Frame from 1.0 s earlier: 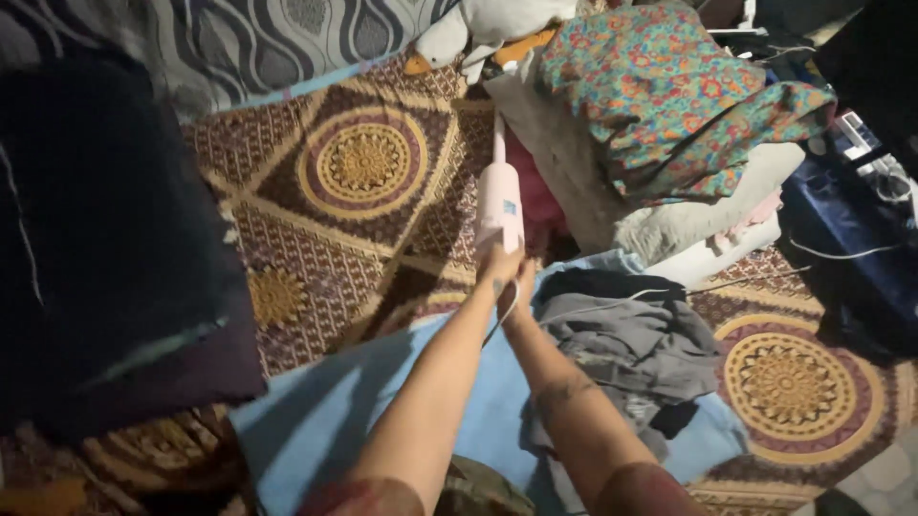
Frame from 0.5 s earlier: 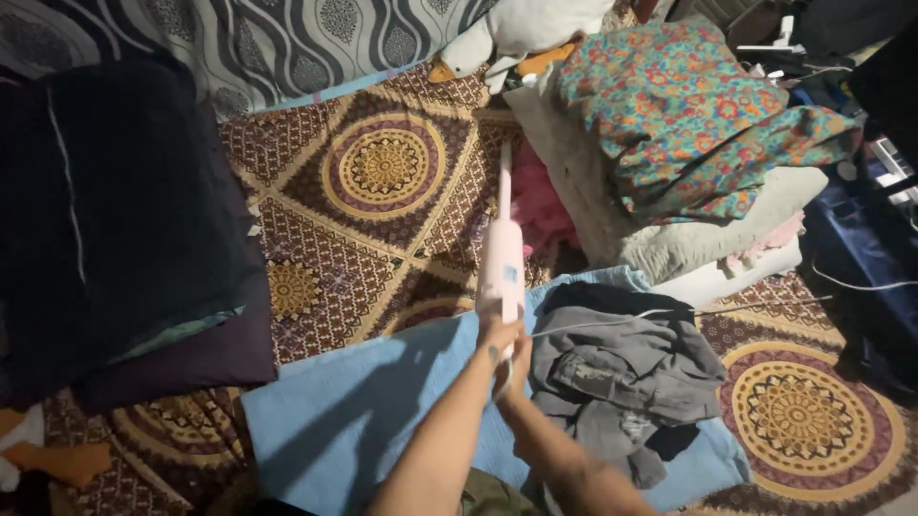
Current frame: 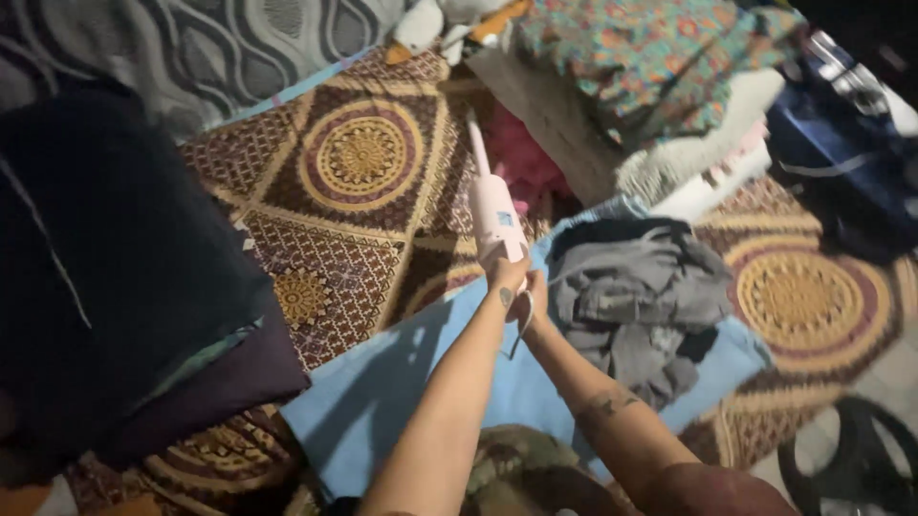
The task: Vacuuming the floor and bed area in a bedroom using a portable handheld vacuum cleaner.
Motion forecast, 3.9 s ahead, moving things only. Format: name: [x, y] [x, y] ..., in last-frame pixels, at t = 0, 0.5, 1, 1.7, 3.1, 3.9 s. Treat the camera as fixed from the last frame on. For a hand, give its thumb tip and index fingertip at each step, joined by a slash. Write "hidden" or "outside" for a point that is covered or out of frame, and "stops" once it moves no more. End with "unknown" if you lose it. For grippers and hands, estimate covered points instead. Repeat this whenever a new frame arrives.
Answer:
pink handheld vacuum cleaner: [495, 214] [482, 289] [446, 230] [469, 286] [497, 306] [551, 381]
left hand: [531, 258]/[518, 266] [530, 339]/[523, 346] [477, 262]/[475, 269] [534, 328]/[538, 342] [520, 344]/[522, 347] [575, 412]/[573, 419]
right hand: [524, 273]/[519, 273] [537, 358]/[524, 356] [486, 281]/[475, 283] [534, 343]/[520, 351] [521, 396]/[527, 380] [583, 479]/[597, 473]

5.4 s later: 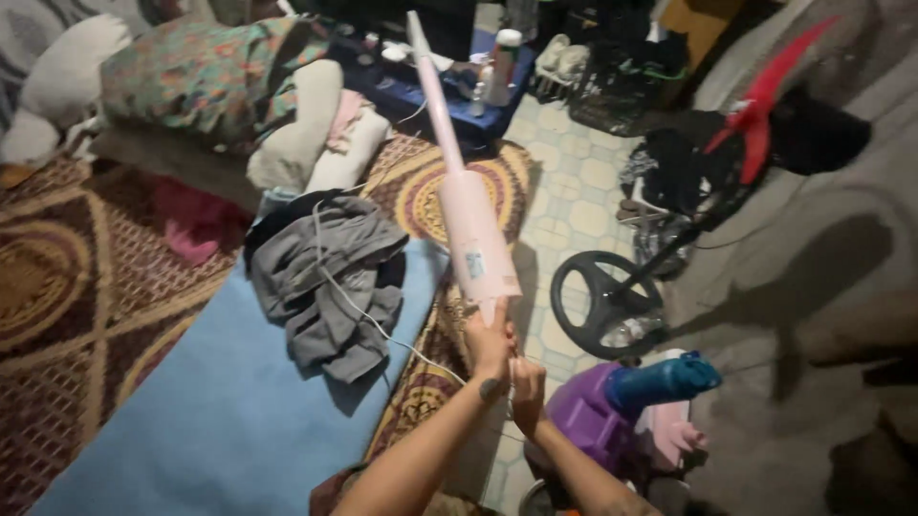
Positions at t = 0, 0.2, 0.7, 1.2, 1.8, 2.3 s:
pink handheld vacuum cleaner: [475, 236] [547, 244] [534, 260] [459, 204] [411, 140] [405, 125]
left hand: [503, 300]/[507, 317] [569, 308]/[570, 324] [563, 314]/[564, 321] [432, 301]/[404, 306] [371, 271]/[340, 269] [367, 270]/[331, 281]
right hand: [515, 373]/[514, 361] [555, 386]/[563, 371] [557, 381]/[566, 359] [495, 287]/[498, 274] [447, 194]/[442, 207] [450, 165]/[439, 181]

